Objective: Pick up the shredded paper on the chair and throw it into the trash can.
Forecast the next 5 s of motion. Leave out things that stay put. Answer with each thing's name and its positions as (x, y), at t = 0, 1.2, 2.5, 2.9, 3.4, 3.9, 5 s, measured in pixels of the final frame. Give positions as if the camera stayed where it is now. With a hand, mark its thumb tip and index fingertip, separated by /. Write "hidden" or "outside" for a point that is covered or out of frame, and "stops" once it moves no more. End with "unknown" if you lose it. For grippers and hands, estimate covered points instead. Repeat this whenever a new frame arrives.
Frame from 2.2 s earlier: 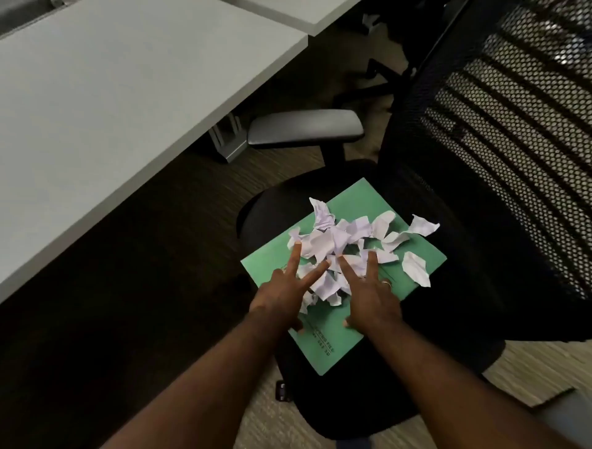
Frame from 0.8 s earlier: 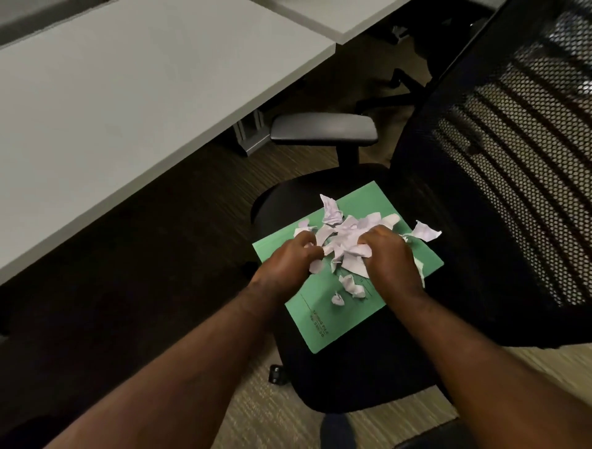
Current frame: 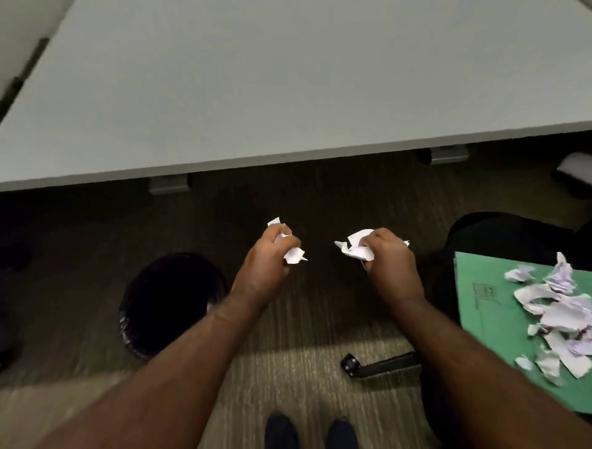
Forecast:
handful of paper scraps: (289, 246) (143, 300) hidden hidden hidden hidden hidden
handful of paper scraps: (360, 245) (146, 310) hidden hidden hidden hidden hidden
handful of paper scraps: (535, 294) (535, 294) (535, 294) (535, 294) (535, 294) (535, 294) (546, 309)
handful of paper scraps: (569, 317) (569, 317) (569, 317) (569, 317) (569, 317) (569, 317) (561, 326)
left hand: (288, 265)/(298, 250) (131, 320)/(134, 280) (174, 274)/(154, 236) (260, 245)/(248, 210) (406, 266)/(402, 210) (532, 358)/(562, 288) (537, 345)/(583, 291)
right hand: (366, 257)/(359, 248) (156, 312)/(126, 285) (200, 274)/(198, 250) (296, 251)/(301, 217) (452, 276)/(479, 239) outside (547, 344)/(574, 298)

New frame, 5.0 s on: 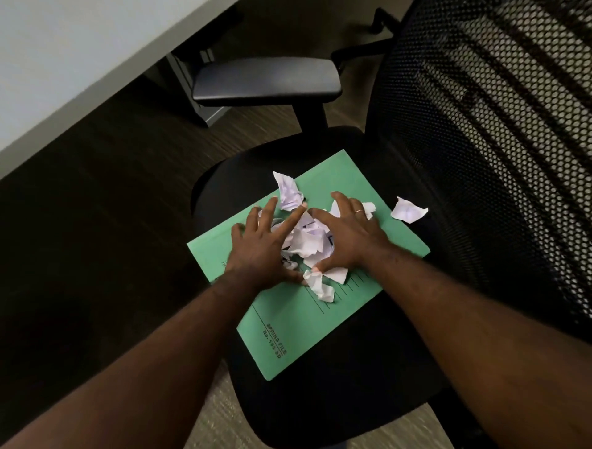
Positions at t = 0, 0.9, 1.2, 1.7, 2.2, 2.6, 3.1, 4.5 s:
handful of paper scraps: (291, 239) (297, 237) (286, 244) (249, 251) (79, 306) outside outside outside
handful of paper scraps: (317, 241) (338, 229) (344, 222) (320, 224) (167, 259) outside outside outside
left hand: (306, 277)/(300, 202) (293, 242)/(296, 231) (283, 246)/(281, 238) (237, 254)/(238, 243) (42, 328)/(51, 312) outside outside outside
right hand: (314, 268)/(312, 206) (345, 229)/(336, 216) (349, 231)/(343, 212) (324, 234)/(316, 214) (166, 276)/(154, 257) outside outside outside

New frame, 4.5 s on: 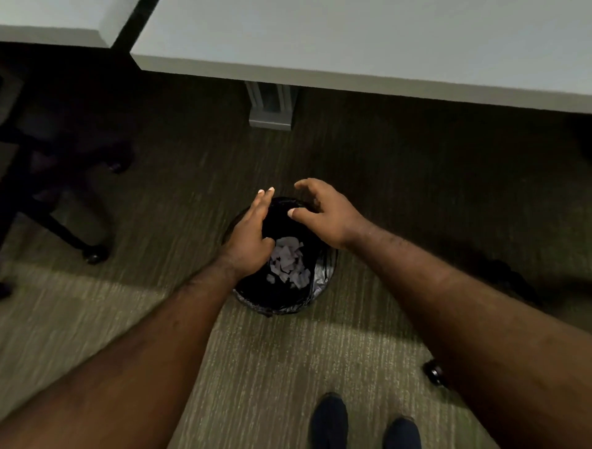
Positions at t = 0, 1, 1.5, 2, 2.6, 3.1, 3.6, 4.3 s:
left hand: (266, 240)/(270, 190) outside outside outside outside outside outside outside
right hand: (291, 209)/(296, 182) outside outside outside outside outside outside outside

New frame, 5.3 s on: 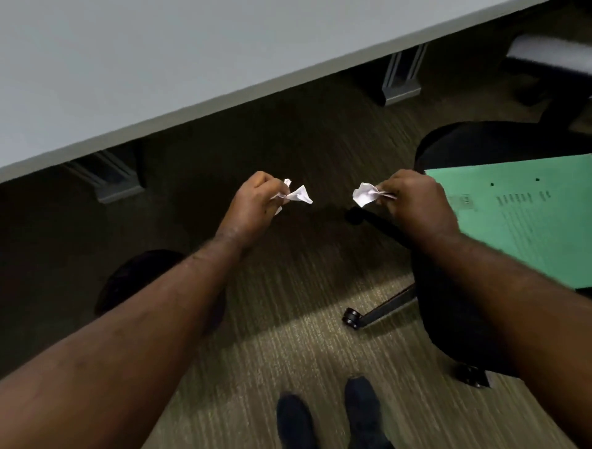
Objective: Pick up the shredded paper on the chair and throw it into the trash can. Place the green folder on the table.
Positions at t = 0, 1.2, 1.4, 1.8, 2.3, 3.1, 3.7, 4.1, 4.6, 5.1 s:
green folder: (523, 218) (523, 218) (523, 218) (523, 218) (523, 218) (523, 218) (523, 218) (523, 218) (537, 229) (541, 233)
handful of paper scraps: (293, 194) (94, 299) (90, 303) (97, 323) hidden hidden hidden hidden hidden hidden
handful of paper scraps: (368, 193) (109, 324) (105, 327) (115, 328) hidden hidden hidden hidden hidden hidden
left hand: (281, 200)/(285, 194) (89, 314)/(92, 304) (86, 314)/(91, 306) (86, 313)/(76, 284) (130, 284)/(87, 247) (282, 197)/(264, 145) (460, 173)/(459, 122) (485, 191)/(490, 146) (474, 195)/(468, 153) (482, 187)/(466, 180)
right hand: (368, 198)/(374, 192) (120, 311)/(111, 309) (113, 316)/(92, 311) (111, 314)/(69, 290) (127, 305)/(112, 236) (320, 214)/(351, 140) (518, 205)/(572, 160) (544, 231)/outside (533, 254)/outside (555, 251)/(560, 272)

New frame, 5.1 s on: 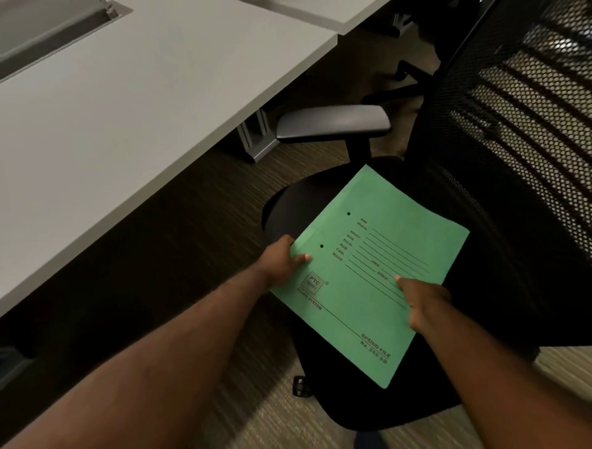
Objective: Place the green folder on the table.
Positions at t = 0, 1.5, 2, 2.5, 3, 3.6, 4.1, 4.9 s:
green folder: (370, 273) outside outside outside outside outside outside outside
left hand: (308, 254)/(298, 248) outside unknown
right hand: (390, 281)/(407, 291) outside unknown

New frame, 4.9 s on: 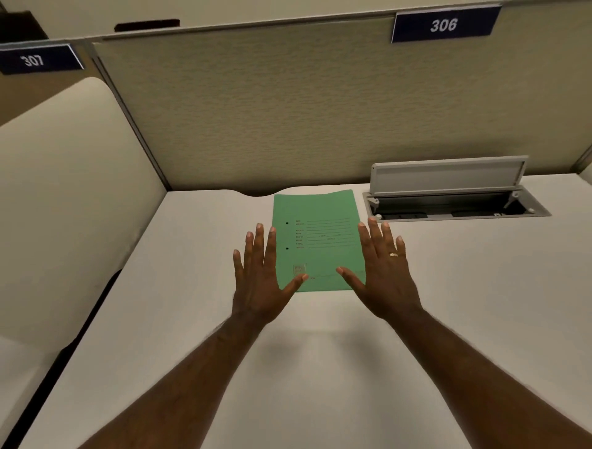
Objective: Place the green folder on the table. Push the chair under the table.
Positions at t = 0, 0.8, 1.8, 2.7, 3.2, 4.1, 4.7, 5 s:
left hand: (305, 273)/(269, 228) outside unknown
right hand: (341, 265)/(364, 221) outside unknown

